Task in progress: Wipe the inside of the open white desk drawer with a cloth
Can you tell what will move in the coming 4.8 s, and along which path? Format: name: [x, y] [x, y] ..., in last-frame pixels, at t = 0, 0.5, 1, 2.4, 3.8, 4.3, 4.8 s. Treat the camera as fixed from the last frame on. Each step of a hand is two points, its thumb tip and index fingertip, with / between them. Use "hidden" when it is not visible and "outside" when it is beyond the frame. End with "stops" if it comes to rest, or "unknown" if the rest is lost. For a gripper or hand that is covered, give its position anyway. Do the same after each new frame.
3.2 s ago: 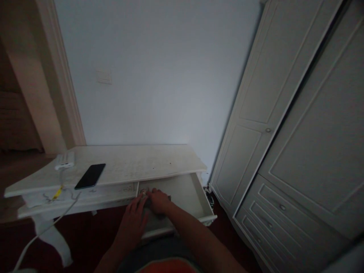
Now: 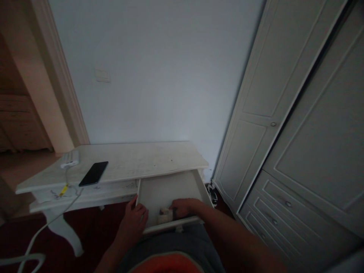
grey and beige cloth: [167, 216] [201, 203] [146, 222] [131, 181] hidden [215, 198] [204, 184]
left hand: [145, 212]/[149, 215] [146, 212]/[149, 216] [145, 210]/[147, 206] [130, 234]/[134, 228] [164, 230]/[164, 223] [164, 230]/[162, 225] [164, 230]/[161, 225]
right hand: [177, 218]/[173, 219] [208, 213]/[202, 201] [148, 244]/[147, 219] [136, 187]/[136, 176] unknown

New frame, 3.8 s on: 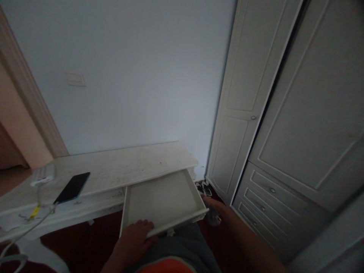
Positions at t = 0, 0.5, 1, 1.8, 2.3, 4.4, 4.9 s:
grey and beige cloth: hidden [205, 196] [193, 183] [194, 182] [161, 211] [147, 225] [148, 212]
white desk drawer: [162, 202] [163, 202] [162, 203] [162, 196] [163, 191] stops
left hand: [154, 237]/[155, 230] [154, 237]/[153, 232] [154, 238]/[152, 233] [154, 219]/[150, 221] [153, 216]/[151, 217] [157, 197]/[154, 203] unknown

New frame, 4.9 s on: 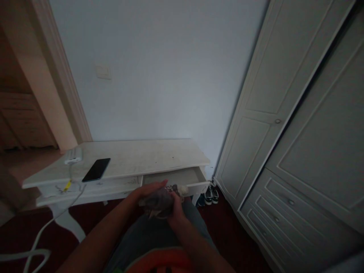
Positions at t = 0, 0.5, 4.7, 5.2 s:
grey and beige cloth: [160, 202] [202, 189] [174, 191] [187, 179]
right hand: [167, 191]/[162, 193] [204, 181]/[200, 181] [179, 196]/[178, 185] [188, 187]/[187, 173]

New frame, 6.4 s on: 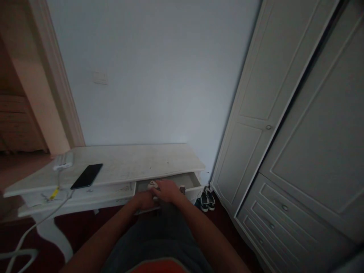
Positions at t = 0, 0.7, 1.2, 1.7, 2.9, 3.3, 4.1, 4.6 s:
grey and beige cloth: [156, 187] [169, 187] [147, 190] [177, 183] [160, 192] [194, 185] [163, 191] [178, 189]
left hand: [160, 204]/[158, 196] [160, 202]/[155, 197] [129, 212]/[131, 206] [134, 207]/[130, 203] [156, 213]/[160, 203] [159, 211]/[158, 203] unknown
right hand: [150, 190]/[155, 186] [165, 189]/[168, 187] [142, 194]/[147, 191] [172, 184]/[174, 183] [154, 197]/[159, 192] [187, 183]/[191, 184] [159, 190]/[162, 188] [173, 186]/[177, 187]

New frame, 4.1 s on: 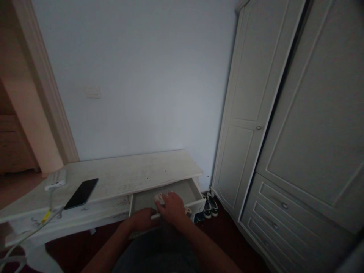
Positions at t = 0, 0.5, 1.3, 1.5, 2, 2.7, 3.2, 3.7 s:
grey and beige cloth: [162, 202] [177, 198] [180, 194] [182, 195] [158, 204] [150, 204] [181, 196] [152, 204]
right hand: [157, 201]/[160, 198] [172, 195]/[176, 196] [176, 193]/[179, 190] [177, 192]/[182, 192] [153, 210]/[157, 198] [147, 206]/[151, 201] [175, 196]/[178, 194] [148, 206]/[153, 202]

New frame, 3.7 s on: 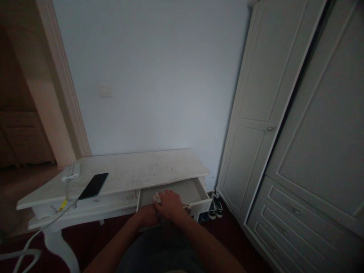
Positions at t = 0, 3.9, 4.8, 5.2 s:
grey and beige cloth: [159, 200] [163, 197] [188, 198] [180, 197]
right hand: [155, 201]/[160, 198] [158, 198]/[163, 194] [181, 190]/[183, 188] [174, 192]/[177, 189]

